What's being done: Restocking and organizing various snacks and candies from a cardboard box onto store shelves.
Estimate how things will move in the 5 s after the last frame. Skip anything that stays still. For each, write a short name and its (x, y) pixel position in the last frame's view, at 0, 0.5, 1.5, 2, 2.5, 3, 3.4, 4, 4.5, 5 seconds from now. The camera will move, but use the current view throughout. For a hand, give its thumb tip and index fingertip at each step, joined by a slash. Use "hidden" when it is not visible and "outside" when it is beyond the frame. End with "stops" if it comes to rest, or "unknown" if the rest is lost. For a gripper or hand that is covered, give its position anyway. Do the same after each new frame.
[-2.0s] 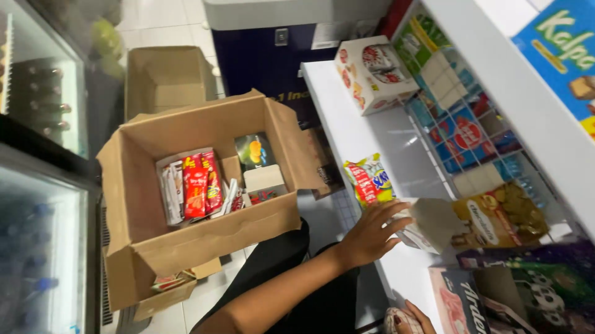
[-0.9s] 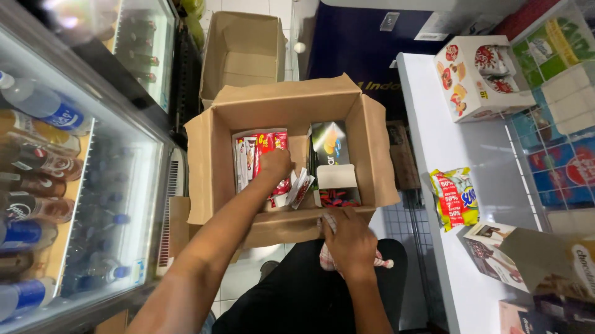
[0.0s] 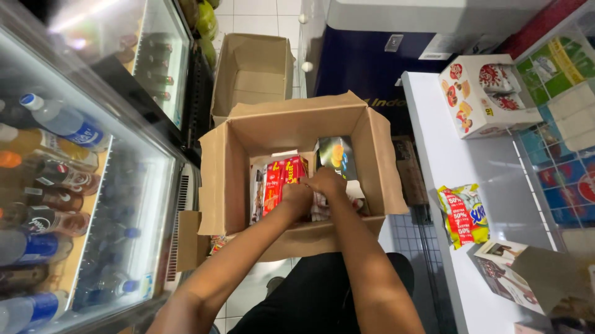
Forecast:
red-and-white checkered cloth: (321, 206) (325, 195) (426, 253) outside outside outside outside outside outside outside
display tray of red Ritz cheese packs: (280, 186) (284, 184) (356, 181) outside (380, 315) stops
flat red snack packet: (272, 186) (272, 186) (272, 186) (272, 186) (272, 186) (369, 296) (375, 306) (390, 302) outside outside
left hand: (305, 206)/(303, 198) (256, 180)/(255, 179) (311, 173)/(317, 136) (349, 316)/(369, 287) (363, 312)/(372, 277) (358, 309)/(371, 279) (367, 301)/(381, 279) (381, 301)/(400, 276) outside (394, 299)/(407, 286)
right hand: (302, 180)/(320, 177) (318, 180)/(321, 180) (417, 200)/(408, 205) outside outside/(409, 327) outside/(396, 329) outside outside outside outside

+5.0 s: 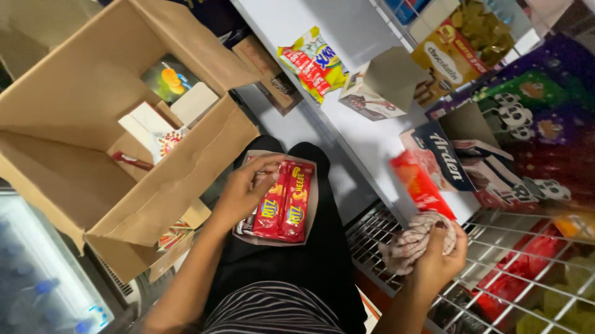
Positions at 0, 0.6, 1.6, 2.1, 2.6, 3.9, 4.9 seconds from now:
red-and-white checkered cloth: (416, 241) (341, 226) (299, 232) (296, 235) (284, 238) (289, 186) (264, 244)
flat red snack packet: (421, 187) (385, 176) stops
white and brown wafer bar: (249, 221) (249, 176) (263, 177) (289, 189) (278, 192) (271, 212) (250, 183)
left hand: (277, 178)/(283, 160) (258, 213)/(256, 188) (255, 199)/(252, 181) (282, 199)/(278, 176) (277, 189)/(287, 182) (270, 189)/(286, 182) (245, 172)/(248, 162)
right hand: (430, 224)/(435, 216) (349, 207)/(348, 194) (294, 212)/(292, 197) (290, 209)/(289, 193) (276, 228)/(277, 207) (289, 193)/(287, 173) (269, 240)/(259, 220)

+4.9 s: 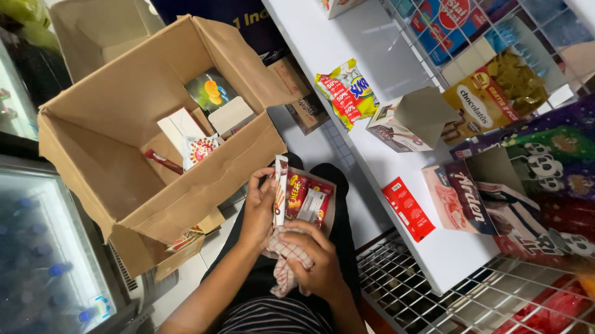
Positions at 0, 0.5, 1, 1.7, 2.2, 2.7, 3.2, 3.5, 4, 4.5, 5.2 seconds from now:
red-and-white checkered cloth: (288, 256) (320, 225) (380, 250) (387, 171) (397, 185) (400, 202) (351, 231) (330, 222) (300, 241) (304, 238) (317, 240)
white and brown wafer bar: (280, 195) (304, 207) (438, 104) (418, 90) (415, 112) (412, 124) stops
white and brown wafer bar: (312, 206) (312, 206) (312, 206) (312, 206) (312, 206) (312, 206) (313, 200) (318, 212) (302, 191) (297, 183) (303, 198)
small white and brown wafer display box: (410, 121) (410, 121) (410, 121) (423, 123) (419, 135) (420, 139) (415, 144) stops
left hand: (277, 183)/(280, 175) (301, 191)/(309, 185) (433, 117)/(425, 106) (437, 101)/(414, 76) (429, 124)/(421, 88) (430, 137)/(425, 97) (310, 212)/(305, 195) (315, 208)/(324, 193) (287, 183)/(305, 177) (294, 184)/(300, 175) (298, 184)/(300, 170)
right hand: (292, 252)/(286, 232) (327, 216)/(334, 195) (383, 240)/(396, 224) (391, 156)/(429, 135) (407, 169)/(428, 158) (403, 185)/(429, 168) (354, 214)/(366, 201) (330, 211)/(334, 196) (301, 237)/(298, 222) (300, 233)/(297, 217) (318, 233)/(324, 216)

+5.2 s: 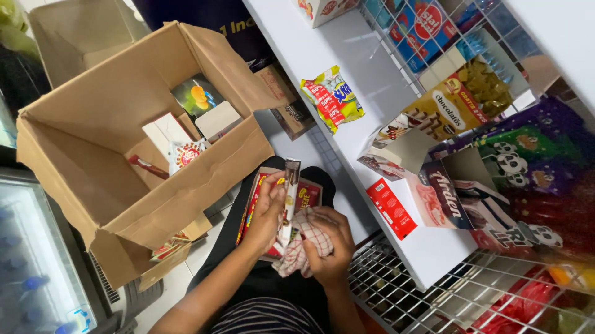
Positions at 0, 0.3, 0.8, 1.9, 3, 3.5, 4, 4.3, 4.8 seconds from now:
red-and-white checkered cloth: (303, 244) (299, 232) (286, 251) (321, 203) (346, 269) (368, 280) (363, 273) (328, 254) (328, 241)
white and brown wafer bar: (289, 202) (299, 208) (278, 191) (306, 222) (393, 156) (408, 129) (422, 144) (410, 146) (410, 146)
left hand: (284, 189)/(287, 175) (285, 198)/(300, 192) (269, 186)/(281, 173) (300, 209)/(312, 189) (398, 160)/(409, 148) (432, 140)/(439, 135) (423, 146)/(447, 118) (287, 200)/(286, 187) (314, 131)/(304, 105)
right hand: (305, 238)/(310, 220) (294, 227)/(301, 211) (283, 247)/(281, 231) (322, 201)/(328, 180) (359, 251)/(353, 220) (381, 266)/(376, 239) (367, 257)/(365, 236) (326, 236)/(333, 222) (325, 223)/(333, 208)

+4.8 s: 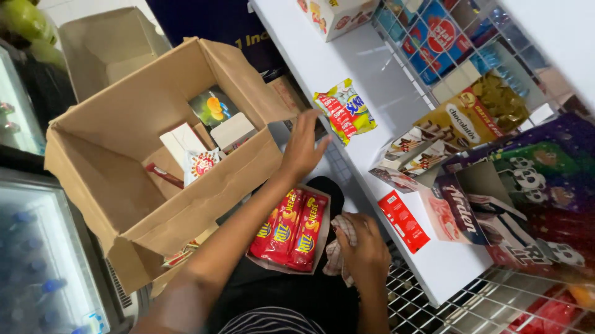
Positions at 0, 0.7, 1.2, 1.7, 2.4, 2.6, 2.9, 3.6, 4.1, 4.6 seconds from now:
red-and-white checkered cloth: (340, 249) (356, 271) (393, 308) (407, 295) (324, 267) (344, 250) (362, 146) (364, 152) (382, 240) (387, 242)
display tray of red Ritz cheese packs: (291, 228) (291, 228) (291, 228) (288, 220) (290, 224) (307, 208) (320, 151) (340, 115) (359, 102) (361, 103)
yellow Sukro snack bag: (345, 110) (342, 150) (426, 256) (446, 244) stops
left hand: (328, 137)/(319, 111) (322, 144)/(313, 144) (324, 220)/(329, 195) (261, 220)/(251, 203) (256, 219)/(252, 219) (270, 206)/(263, 208) (292, 174)/(291, 171) (323, 137)/(323, 141) (349, 118)/(324, 119) (346, 109)/(348, 96)
right hand: (337, 230)/(346, 215) (362, 253)/(387, 214) (406, 287)/(442, 271) (424, 273)/(484, 264) (319, 242)/(328, 242) (341, 223)/(348, 219) (361, 146)/(368, 146) (364, 129)/(377, 120) (385, 214)/(398, 203) (390, 218)/(403, 207)

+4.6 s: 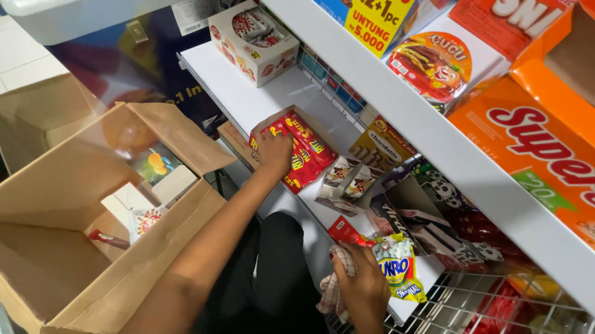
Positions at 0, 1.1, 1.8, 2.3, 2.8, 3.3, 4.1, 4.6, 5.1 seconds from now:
red-and-white checkered cloth: (335, 283) (332, 288) (324, 256) (330, 225) (331, 215) (335, 229) (388, 277) (413, 276) (383, 303)
display tray of red Ritz cheese packs: (294, 149) (307, 127) (322, 117) stops
small white and brown wafer display box: (348, 187) (348, 187) (348, 180) (354, 171) (356, 165) (366, 166) (376, 170) stops
pink and navy Arden display box: (402, 213) (402, 213) (402, 213) (402, 213) (402, 213) (402, 213) (388, 215) (404, 220) (407, 215)
left hand: (287, 152)/(288, 140) (310, 173)/(298, 137) (325, 196)/(323, 163) (328, 169)/(336, 151) (346, 144)/(347, 138) (355, 146)/(356, 130) (382, 190)/(390, 184) (385, 210)/(385, 204) (378, 216)/(386, 202)
right hand: (334, 257)/(345, 243) (329, 265)/(337, 251) (321, 234)/(351, 203) (332, 197)/(359, 176) (339, 196)/(352, 190) (342, 206)/(367, 187) (418, 266)/(428, 273) (444, 262)/(465, 245) (398, 280)/(417, 268)

